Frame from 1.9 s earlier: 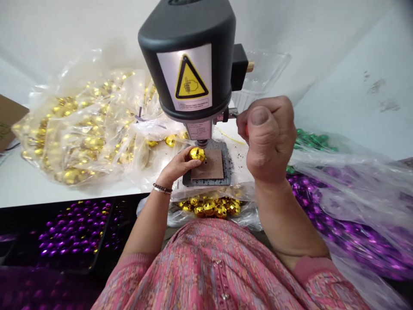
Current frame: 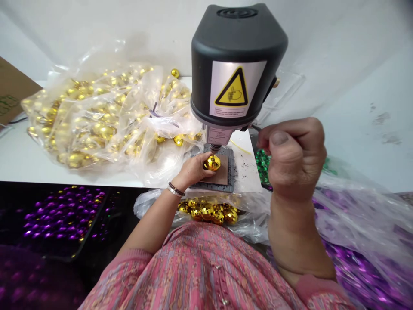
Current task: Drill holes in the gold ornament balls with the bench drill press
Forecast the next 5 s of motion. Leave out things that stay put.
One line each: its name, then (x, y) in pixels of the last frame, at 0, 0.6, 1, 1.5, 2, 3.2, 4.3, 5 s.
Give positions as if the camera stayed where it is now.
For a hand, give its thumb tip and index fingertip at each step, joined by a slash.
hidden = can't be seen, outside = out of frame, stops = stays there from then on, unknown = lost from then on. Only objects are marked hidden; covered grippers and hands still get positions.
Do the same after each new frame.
red-handled drill press lever: (274, 144) (262, 155) (259, 157) (281, 126) (280, 130) (285, 113) (288, 69) (269, 145)
gold ornament ball: (213, 163) (214, 163) (214, 162) (213, 165) (190, 218) stops
gold ornament ball: (179, 139) (179, 139) (179, 139) (179, 139) (179, 139) (182, 155) (208, 162) (212, 163)
left hand: (212, 172)/(215, 157) (213, 172)/(216, 157) (214, 172)/(216, 158) (213, 175)/(217, 158) (186, 168)/(188, 158) (181, 159)/(182, 146) (212, 169)/(211, 155) (214, 171)/(215, 159)
right hand: (273, 135)/(262, 143) (257, 154)/(253, 160) (256, 159)/(253, 162) (305, 99)/(280, 127) (310, 103)/(280, 123) (310, 70)/(283, 110) outside/(276, 71) (267, 145)/(258, 148)

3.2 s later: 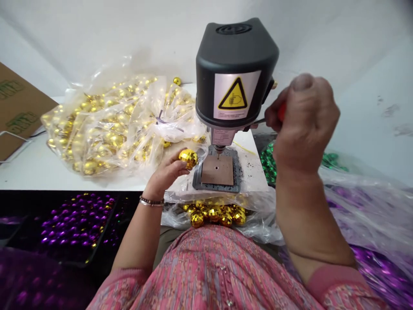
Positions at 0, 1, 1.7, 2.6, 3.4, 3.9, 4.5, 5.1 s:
red-handled drill press lever: (283, 112) (282, 73) (270, 143) (262, 152) (282, 115) (281, 117) (280, 123) (284, 91)
gold ornament ball: (188, 158) (213, 164) (217, 165) (219, 164) (218, 169) (223, 218) stops
left hand: (187, 161)/(187, 149) (217, 170)/(216, 157) (220, 172)/(220, 161) (220, 173)/(220, 162) (215, 180)/(219, 162) (185, 163)/(189, 156) (179, 143)/(176, 140) (201, 163)/(202, 153)
right hand: (300, 74)/(280, 109) outside/(272, 75) (269, 142)/(260, 146) (259, 158)/(256, 158) (306, 81)/(284, 106) (304, 88)/(284, 108) (299, 104)/(280, 116) (301, 53)/(288, 92)

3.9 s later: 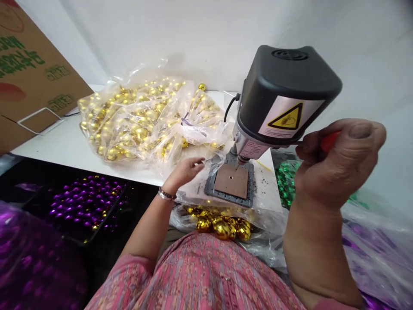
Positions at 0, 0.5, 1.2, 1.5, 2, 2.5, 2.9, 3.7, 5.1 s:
red-handled drill press lever: (329, 142) (328, 148) (337, 118) (334, 100) (334, 100) (340, 102) (329, 146) (300, 172) (325, 152)
gold ornament ball: hidden hidden (220, 171) (223, 172) (228, 169) (234, 173) (234, 173) (234, 173) hidden
left hand: (202, 166)/(206, 160) (197, 145)/(195, 142) (221, 169)/(221, 159) (225, 170)/(222, 162) (232, 174)/(228, 166) (237, 182)/(237, 169) (237, 182)/(236, 170) (236, 182)/(235, 171) (208, 179)/(210, 169)
right hand: (368, 121)/(331, 134) (358, 135)/(325, 141) (368, 86)/(339, 119) (358, 62)/(334, 97) (362, 60)/(329, 100) (407, 43)/(333, 102) (336, 126)/(324, 141) (292, 174)/(290, 174) (358, 135)/(323, 144)

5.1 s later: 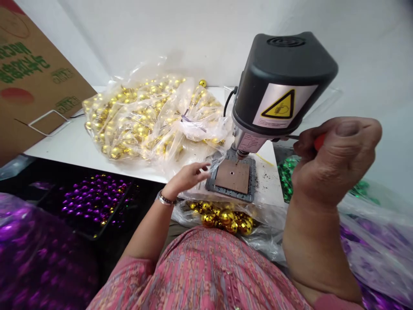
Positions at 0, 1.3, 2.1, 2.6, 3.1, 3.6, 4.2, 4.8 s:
red-handled drill press lever: (321, 141) (314, 151) (332, 89) (333, 88) (332, 154) (312, 170) (299, 173) (321, 140)
gold ornament ball: hidden (205, 160) (227, 167) (232, 167) stops
left hand: (208, 174)/(210, 165) (204, 160)/(208, 156) (230, 174)/(228, 162) (233, 176)/(235, 161) (235, 176)/(236, 164) (235, 177)/(236, 165) (235, 178)/(238, 164) (233, 181)/(236, 167)
right hand: (353, 120)/(320, 133) (333, 139)/(308, 143) (378, 32)/(332, 88) (400, 25)/(325, 85) (313, 149)/(301, 148) (291, 165)/(287, 163) (285, 170)/(283, 170) (335, 135)/(310, 137)

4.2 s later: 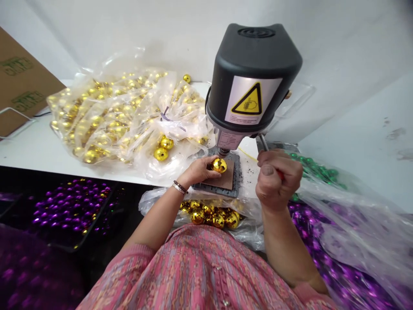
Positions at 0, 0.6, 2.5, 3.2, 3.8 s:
red-handled drill press lever: (274, 169) (291, 136) (300, 84) (302, 85) (300, 148)
gold ornament ball: (166, 144) (166, 144) (210, 162) (219, 166) (219, 166)
left hand: (220, 175)/(223, 161) (218, 179)/(221, 164) (215, 169)/(212, 155) (218, 175)/(220, 157) (220, 175)/(223, 162)
right hand: (262, 166)/(260, 167) (303, 131)/(282, 133) (351, 20)/(296, 80) (353, 24)/(297, 81) (280, 144)/(277, 146)

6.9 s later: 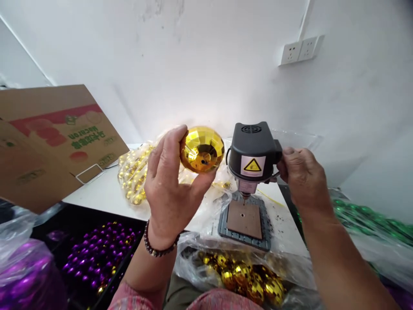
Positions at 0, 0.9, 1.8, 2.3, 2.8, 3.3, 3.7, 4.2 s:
red-handled drill press lever: (286, 164) (286, 170) (289, 159) (288, 153) (288, 153) (291, 178) (298, 206) (296, 213)
gold ornament ball: (202, 149) (237, 262) hidden hidden hidden hidden hidden hidden
gold ornament ball: (192, 198) (192, 198) (221, 201) (237, 204) (243, 209) (245, 211) stops
left hand: (208, 163)/(191, 124) (231, 271)/(238, 237) (222, 204)/(221, 195) (243, 208)/(240, 205) (246, 217)/(242, 201) (247, 221)/(245, 204) stops
right hand: (285, 149)/(282, 162) (288, 148)/(286, 162) (289, 142)/(293, 158) (295, 130)/(288, 149) (308, 131)/(282, 145) (289, 166)/(293, 177) (281, 196)/(281, 202) (278, 205)/(279, 208)

